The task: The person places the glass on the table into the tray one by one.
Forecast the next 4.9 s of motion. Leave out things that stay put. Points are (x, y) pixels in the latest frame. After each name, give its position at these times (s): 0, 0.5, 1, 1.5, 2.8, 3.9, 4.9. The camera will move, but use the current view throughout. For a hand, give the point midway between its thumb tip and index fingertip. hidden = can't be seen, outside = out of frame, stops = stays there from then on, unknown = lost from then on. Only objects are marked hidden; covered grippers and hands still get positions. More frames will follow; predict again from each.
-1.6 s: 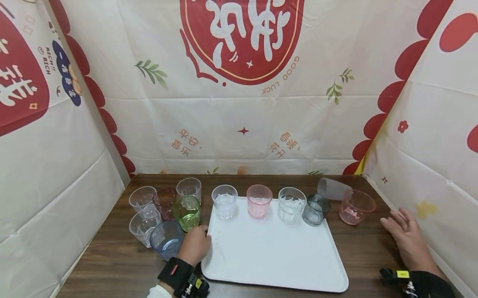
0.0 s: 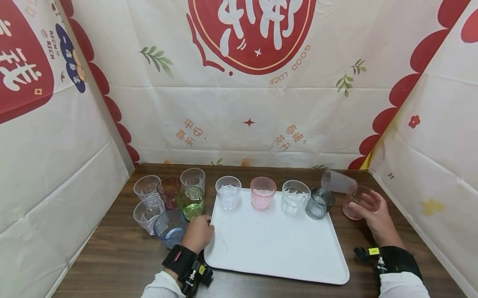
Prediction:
pink glass: (358, 203) (362, 206) (366, 195) (344, 186) (235, 217) (227, 219) (227, 219)
right hand: (369, 195) (373, 197) (375, 188) (353, 179) (240, 212) (272, 194) (353, 178)

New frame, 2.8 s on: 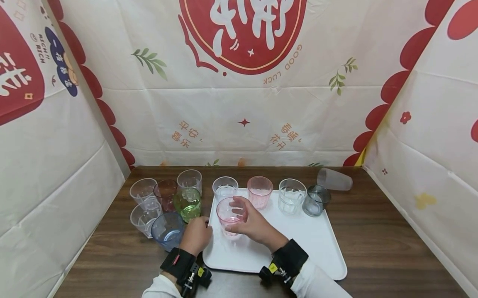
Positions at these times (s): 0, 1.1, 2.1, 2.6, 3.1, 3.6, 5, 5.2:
frosted glass: (335, 180) (335, 180) (335, 180) (331, 179) (327, 178) (335, 186) (307, 197) (288, 203)
right hand: (237, 212) (269, 193) (348, 175) (337, 179) (335, 180) (343, 185) (312, 193) (291, 199)

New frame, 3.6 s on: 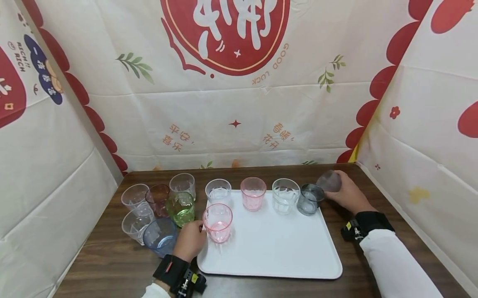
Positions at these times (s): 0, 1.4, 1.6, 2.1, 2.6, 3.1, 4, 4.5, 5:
frosted glass: (328, 184) (299, 197) (280, 203) (254, 213) (248, 217) stops
right hand: (336, 183) (302, 192) (283, 199) (258, 210) (252, 215) (255, 215) (340, 208) (330, 227) (331, 230)

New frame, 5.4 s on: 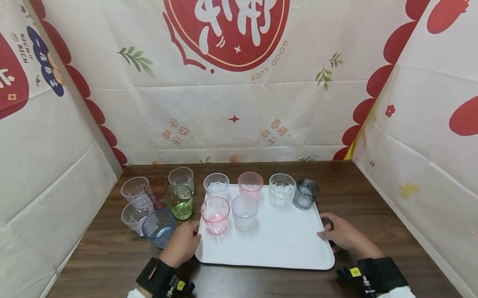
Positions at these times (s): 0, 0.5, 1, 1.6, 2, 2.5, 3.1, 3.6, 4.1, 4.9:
clear faceted glass: (137, 217) (137, 217) (137, 217) (138, 218) (139, 217) (142, 217) (127, 219) (131, 194) (203, 190) (281, 210)
left hand: (208, 234) (165, 216) (106, 213) (139, 217) (146, 214) (150, 212) (131, 211) (137, 188) (212, 185) (291, 206)

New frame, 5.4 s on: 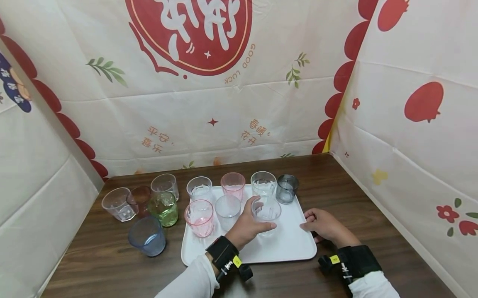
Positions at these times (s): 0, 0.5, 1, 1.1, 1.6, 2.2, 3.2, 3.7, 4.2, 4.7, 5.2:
left hand: (275, 209) (273, 207) (267, 217) (265, 220) (254, 241) (170, 219) (124, 228) (147, 228) (156, 230) (159, 232) (163, 234)

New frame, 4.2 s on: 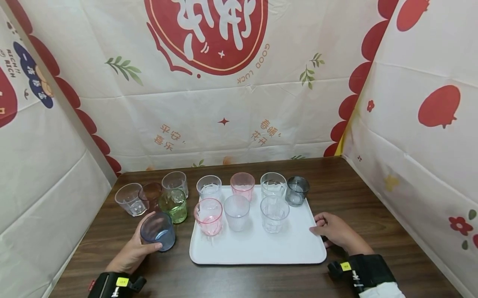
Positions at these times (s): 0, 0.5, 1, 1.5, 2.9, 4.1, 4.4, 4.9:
blue glass: (158, 232) (161, 234) (165, 236) (179, 241) (287, 245) (308, 215) (305, 213) (303, 213)
left hand: (166, 227) (169, 229) (173, 231) (187, 234) (296, 240) (317, 211) (313, 209) (303, 225)

